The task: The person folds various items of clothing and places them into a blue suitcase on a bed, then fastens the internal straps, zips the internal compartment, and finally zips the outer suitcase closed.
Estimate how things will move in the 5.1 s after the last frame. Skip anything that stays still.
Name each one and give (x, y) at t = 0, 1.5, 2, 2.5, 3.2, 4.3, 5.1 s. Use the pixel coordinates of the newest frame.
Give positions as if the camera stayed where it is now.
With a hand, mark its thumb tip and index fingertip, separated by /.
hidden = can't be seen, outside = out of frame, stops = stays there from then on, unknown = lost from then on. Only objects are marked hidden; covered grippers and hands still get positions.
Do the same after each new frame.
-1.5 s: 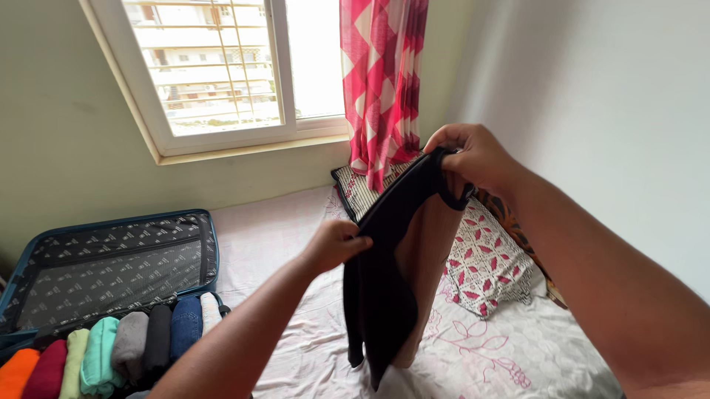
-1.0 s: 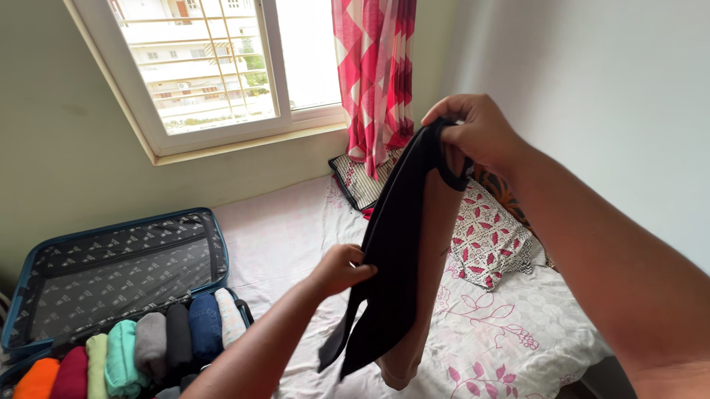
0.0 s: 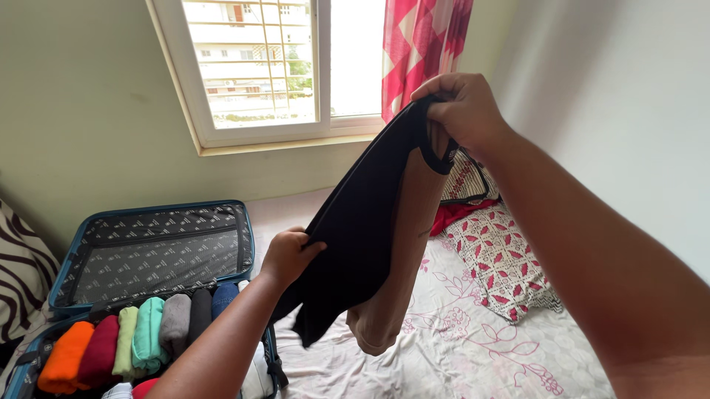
brown and black sweater: (375, 227) (408, 224) (415, 198) (423, 188) (445, 190) (436, 208) (374, 246)
left hand: (325, 244)/(314, 246) (323, 274)/(316, 278) (289, 246)/(287, 259) (271, 244)/(271, 264) (271, 256)/(268, 267) (230, 260)/(222, 275) (147, 248)/(145, 239)
right hand: (426, 110)/(414, 100) (469, 77)/(459, 64) (500, 72)/(490, 55) (524, 57)/(512, 46) (563, 43)/(558, 43) (560, 80)/(561, 75) (482, 178)/(472, 168)

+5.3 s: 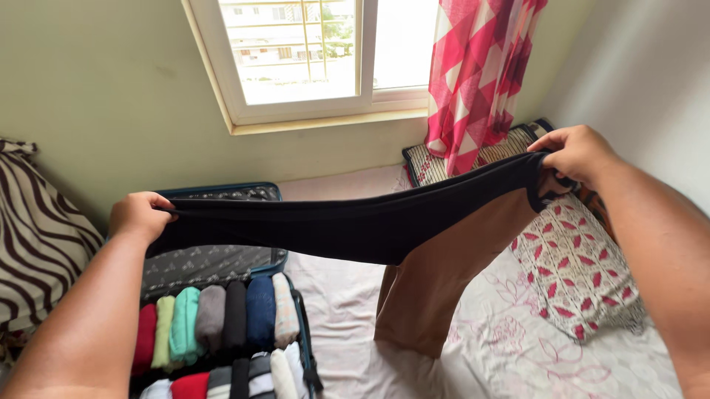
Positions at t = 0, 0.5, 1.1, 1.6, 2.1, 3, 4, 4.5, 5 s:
brown and black sweater: (410, 244) (398, 154) (431, 376) outside outside outside (441, 380) (434, 372) (431, 368)
left hand: (172, 218)/(168, 207) (135, 108)/(117, 97) (214, 383)/(217, 377) outside outside outside outside outside outside
right hand: (538, 162)/(529, 150) (534, 95)/(527, 84) outside outside outside outside (501, 333)/(498, 341) (476, 376)/(487, 367) outside

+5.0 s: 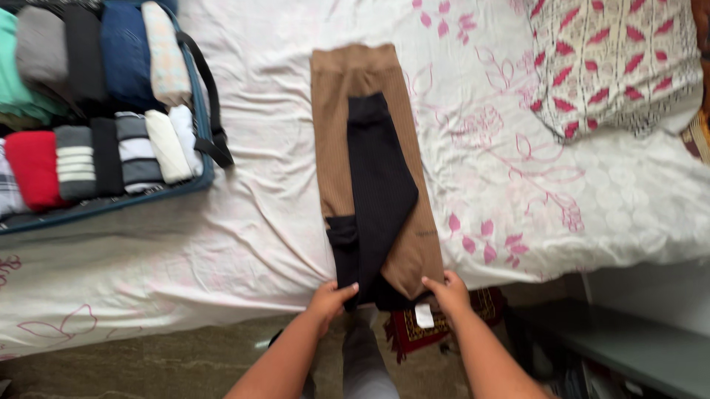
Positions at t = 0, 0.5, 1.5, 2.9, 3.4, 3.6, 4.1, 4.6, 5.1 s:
brown and black sweater: (375, 183) (381, 202) (369, 149) (358, 121) (355, 111) (356, 111) (351, 108) (354, 94) (359, 97)
left hand: (356, 287)/(356, 287) (360, 277)/(360, 276) (342, 234)/(345, 223) (312, 112)/(321, 122) (326, 106)/(331, 107) (320, 93)/(327, 92) (324, 89)/(332, 90) (348, 176)/(346, 139) (342, 161)/(350, 138)
right hand: (424, 278)/(431, 273) (433, 281)/(429, 282) (436, 197)/(424, 196) (390, 97)/(393, 103) (392, 86)/(393, 89) (384, 72)/(387, 72) (365, 105)/(371, 76) (346, 122)/(354, 90) (381, 174)/(367, 130)

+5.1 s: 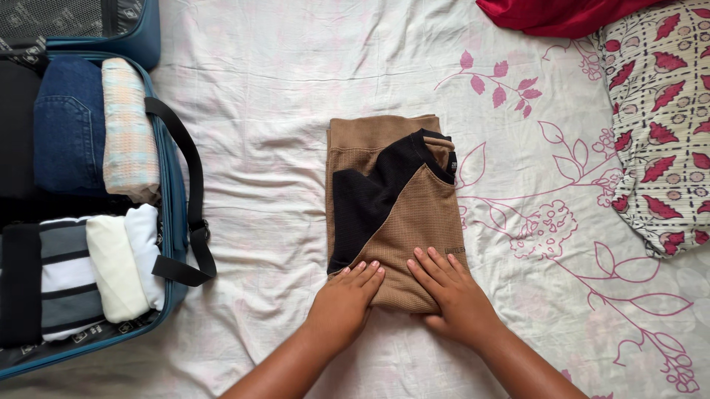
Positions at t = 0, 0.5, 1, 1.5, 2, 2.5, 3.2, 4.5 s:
brown and black sweater: (395, 211) (394, 201) (384, 204) (391, 201) (389, 200) (396, 219) (384, 181) (385, 178)
left hand: (369, 299)/(381, 267) (361, 245)/(364, 246) (351, 253)/(351, 254) (355, 264)/(351, 248) (352, 276)/(363, 240) (357, 275)/(361, 259) (330, 149)/(323, 154) (384, 167)/(372, 133)
right hand: (421, 319)/(405, 259) (428, 242)/(427, 235) (431, 253)/(433, 240) (436, 253)/(438, 244) (427, 277)/(430, 234) (457, 276)/(441, 254) (428, 149)/(434, 147) (385, 164)/(395, 132)

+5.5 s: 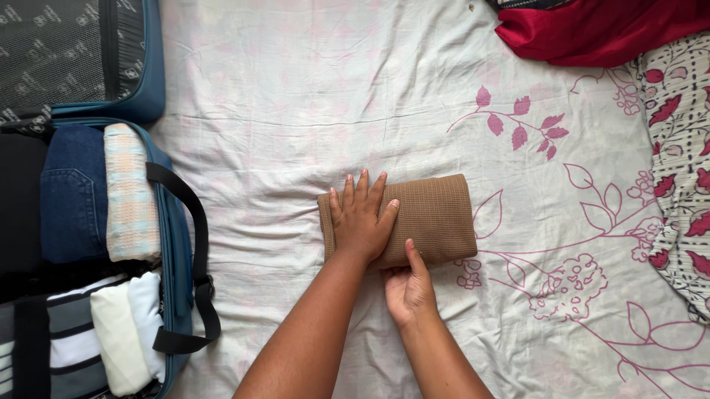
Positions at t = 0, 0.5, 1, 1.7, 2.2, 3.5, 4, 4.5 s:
brown and black sweater: (402, 222) (364, 241) (376, 252) (392, 242) (395, 247) (378, 246) stops
left hand: (396, 202)/(382, 172) (368, 192)/(380, 172) (327, 278)/(327, 261) (362, 273)/(343, 256) (346, 253)/(348, 241) (384, 246)/(358, 223) (369, 237)/(357, 222) (364, 243)/(350, 211)
right hand: (409, 243)/(405, 233) (380, 261)/(398, 224) (382, 294)/(357, 262) (369, 226)/(352, 214) (390, 210)/(361, 226) (420, 198)/(422, 199) (423, 203)/(421, 205) (426, 193)/(396, 217)

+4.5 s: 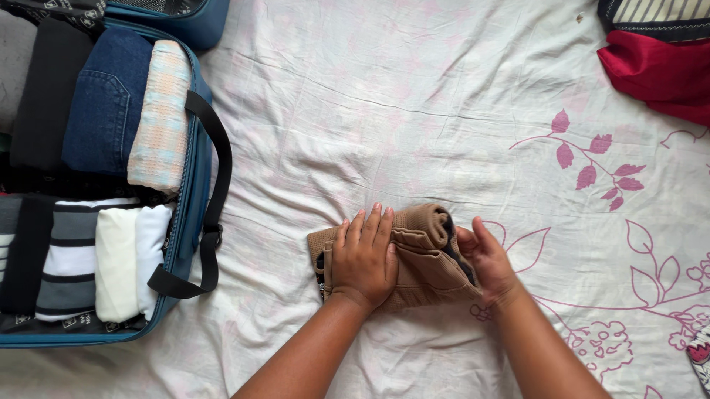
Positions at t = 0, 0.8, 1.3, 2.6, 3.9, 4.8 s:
brown and black sweater: (402, 255) (390, 254) (391, 259) (355, 259) (353, 268) (345, 271)
left hand: (392, 247)/(388, 209) (410, 259)/(404, 243) (422, 300)/(403, 257) (290, 226)/(340, 238) (358, 253)/(344, 212) (329, 251)/(335, 261)
right hand: (475, 215)/(434, 230) (423, 247)/(430, 213) (446, 218)/(427, 218) (303, 254)/(331, 214) (368, 293)/(391, 265) (349, 242)/(391, 220)

